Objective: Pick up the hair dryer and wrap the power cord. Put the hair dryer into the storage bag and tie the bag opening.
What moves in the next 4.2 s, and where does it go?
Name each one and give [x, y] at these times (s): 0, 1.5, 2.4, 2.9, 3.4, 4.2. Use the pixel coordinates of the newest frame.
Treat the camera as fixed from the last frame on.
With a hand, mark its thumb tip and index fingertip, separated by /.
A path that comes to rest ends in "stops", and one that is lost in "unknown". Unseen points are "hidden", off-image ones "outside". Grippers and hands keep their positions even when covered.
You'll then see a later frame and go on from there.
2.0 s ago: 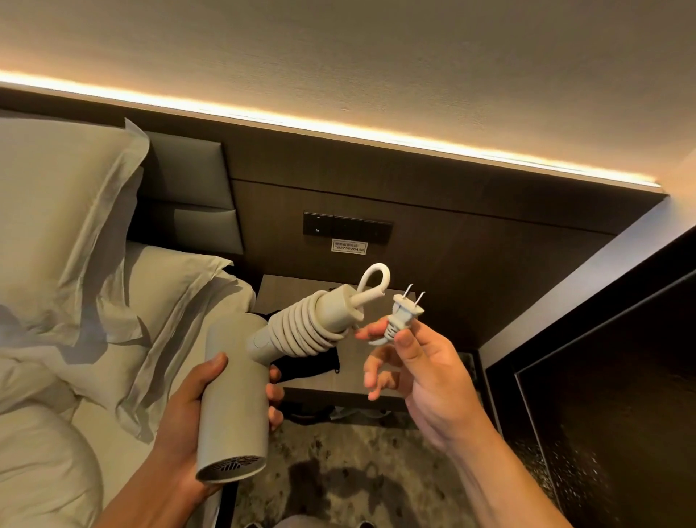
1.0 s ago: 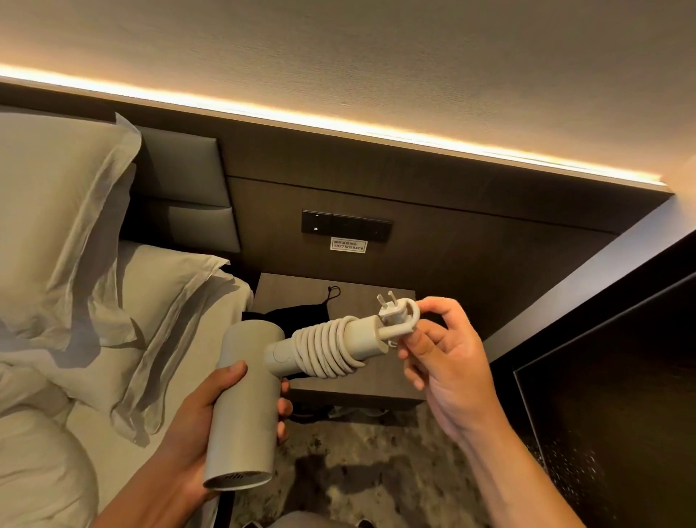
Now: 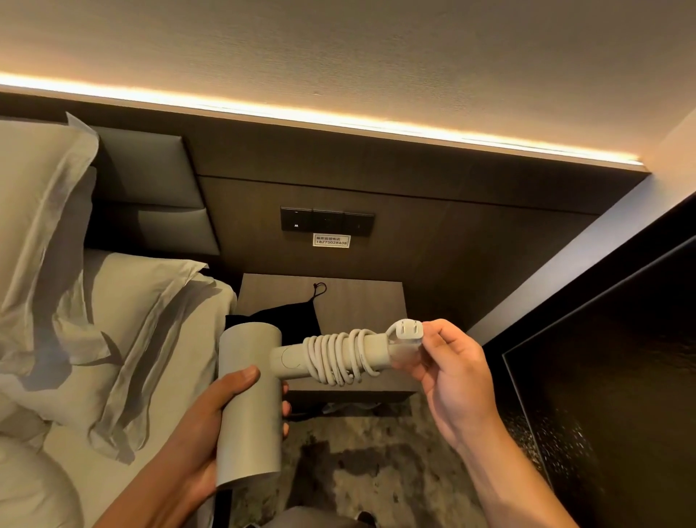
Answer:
white hair dryer with cord: [261, 383] [273, 403] [256, 414] [255, 401] [277, 424] [384, 374]
black drawstring storage bag: [289, 323] [289, 323] [289, 323] [289, 323] [289, 323] [312, 327]
left hand: [263, 384]/[292, 392] [292, 415]/[292, 365] [271, 412]/[276, 377] [259, 382]/[264, 372] [289, 403]/[291, 398] [334, 356]/[327, 355]
right hand: [423, 327]/[400, 331] [378, 354]/[366, 349] [296, 397]/[315, 427] [289, 360]/[277, 391] [309, 387]/[297, 421] [404, 364]/[392, 376]

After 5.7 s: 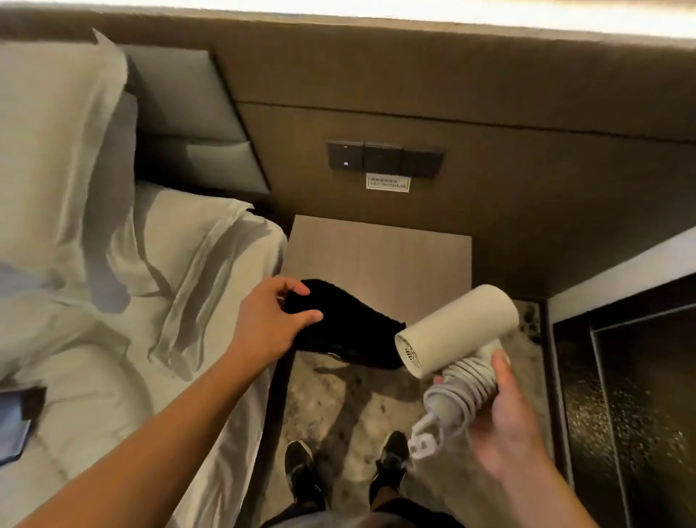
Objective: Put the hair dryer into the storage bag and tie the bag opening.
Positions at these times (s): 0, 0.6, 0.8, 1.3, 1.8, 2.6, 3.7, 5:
white hair dryer with cord: [461, 340] [511, 194] [462, 172] [257, 324] [324, 323] [262, 317] [196, 301] hidden
black drawstring storage bag: [343, 327] [168, 482] outside [37, 523] outside hidden outside [123, 426]
left hand: [321, 312]/[306, 295] [270, 362]/[292, 325] [228, 383]/[268, 328] [165, 284]/[213, 246] [254, 372]/[256, 249] [263, 395]/[229, 248] [93, 317]/[201, 278] [113, 274]/[193, 260]
right hand: [496, 350]/[462, 350] [550, 266]/[513, 219] [508, 262]/[493, 207] [284, 381]/[308, 314] [368, 364]/[351, 316] [296, 372]/[302, 350] [324, 295]/[304, 360] [341, 352]/[344, 395]

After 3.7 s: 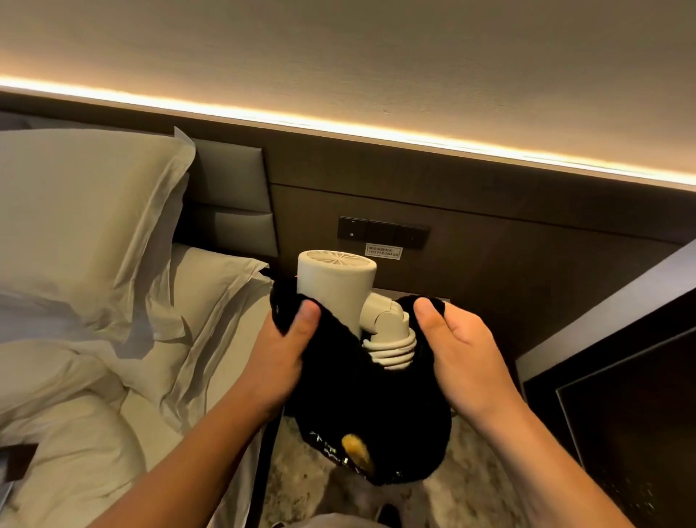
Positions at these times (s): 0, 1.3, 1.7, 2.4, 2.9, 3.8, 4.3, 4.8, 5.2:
black drawstring storage bag: [364, 403] [326, 363] [321, 373] [330, 392] [335, 406] [331, 415] [367, 346] [345, 351] [349, 350]
left hand: [311, 295]/[323, 292] [269, 286]/[308, 283] [256, 298]/[287, 306] [284, 314]/[318, 347] [270, 316]/[315, 328] [292, 313]/[297, 350] [351, 308]/[325, 340] [309, 294]/[289, 329] [324, 360]/[297, 324]
right hand: [419, 296]/[406, 338] [399, 357]/[399, 395] [400, 352]/[423, 401] [406, 307]/[393, 363] [408, 313]/[403, 368] [352, 366]/[365, 396] [410, 291]/[411, 322] [420, 277]/[420, 303] [377, 255]/[382, 293]

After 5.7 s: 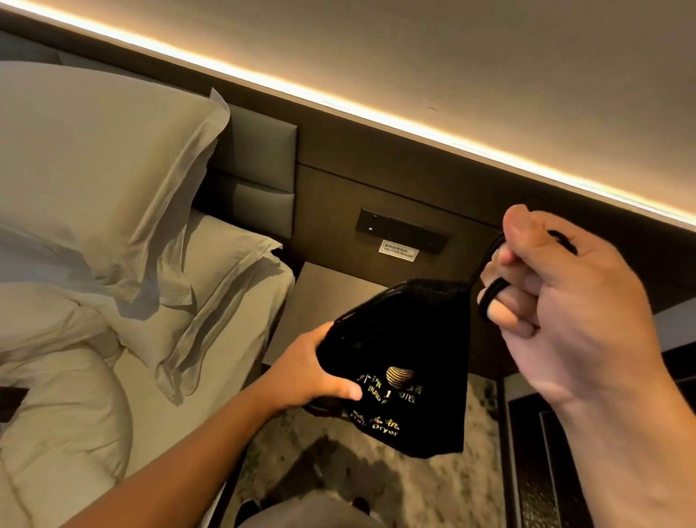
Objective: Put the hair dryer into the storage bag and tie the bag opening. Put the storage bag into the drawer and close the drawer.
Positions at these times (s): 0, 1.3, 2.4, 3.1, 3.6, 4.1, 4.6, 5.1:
black drawstring storage bag: [400, 368] [347, 365] [358, 381] [372, 343] [372, 339] [382, 345] stops
left hand: [362, 394]/[366, 330] [338, 359]/[324, 350] [354, 362]/[334, 356] [369, 332]/[361, 332] [372, 329]/[353, 321] [393, 332]/[380, 315] [425, 388]/[425, 368] [422, 389]/[426, 368]
right hand: [521, 212]/[514, 263] [355, 388]/[346, 360] [418, 417]/[417, 418] [410, 372]/[425, 358] [409, 372]/[425, 360] [423, 385]/[439, 373] [439, 403]/[436, 415] [431, 435]/[439, 445]

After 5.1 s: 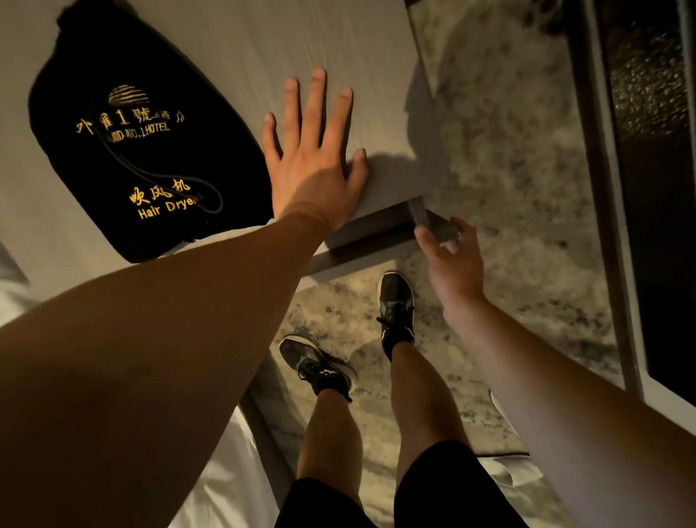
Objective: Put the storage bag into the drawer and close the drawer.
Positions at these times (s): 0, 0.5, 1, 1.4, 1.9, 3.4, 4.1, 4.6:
black drawstring storage bag: [147, 142] [147, 142] [147, 142] [147, 142] [147, 142] [284, 351] [299, 318] [299, 317]
wooden nightstand drawer: [364, 242] [338, 283] [327, 316] [327, 315] [304, 324] stops
left hand: [357, 151]/[340, 89] [356, 149]/[336, 91] [355, 151]/[335, 100] [357, 151]/[337, 94] [188, 114]/[136, 44] [275, 360]/[230, 339] [289, 309]/[255, 291] [236, 301]/[227, 289]
right hand: [419, 226]/[446, 219] [420, 321]/[418, 329] [433, 365]/[431, 376] [426, 350]/[421, 392] [297, 136]/[313, 115] [310, 144]/[311, 81] [311, 140]/[332, 98] [308, 144]/[308, 83]

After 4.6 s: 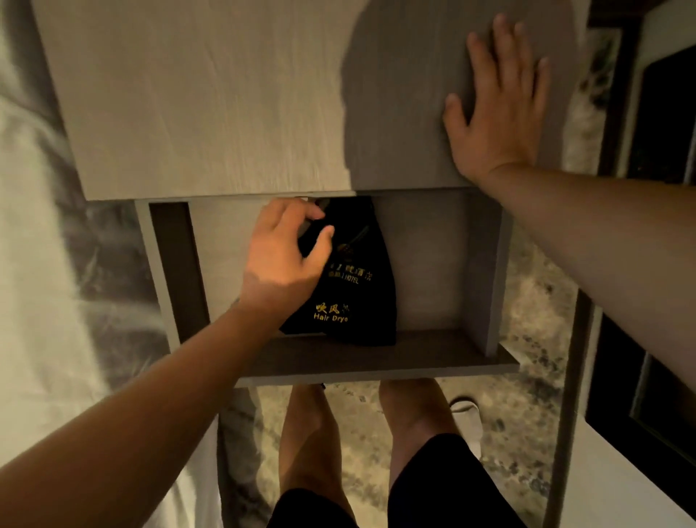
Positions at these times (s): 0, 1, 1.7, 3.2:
wooden nightstand drawer: [332, 288] [334, 292] [347, 254] [379, 189]
left hand: [324, 228]/[315, 213] [336, 103]/[330, 39] [332, 105]/[333, 43] [344, 101]/[338, 49]
right hand: [454, 95]/[479, 36] [468, 355]/[465, 359] [473, 274]/[476, 275] [479, 172]/[473, 175]

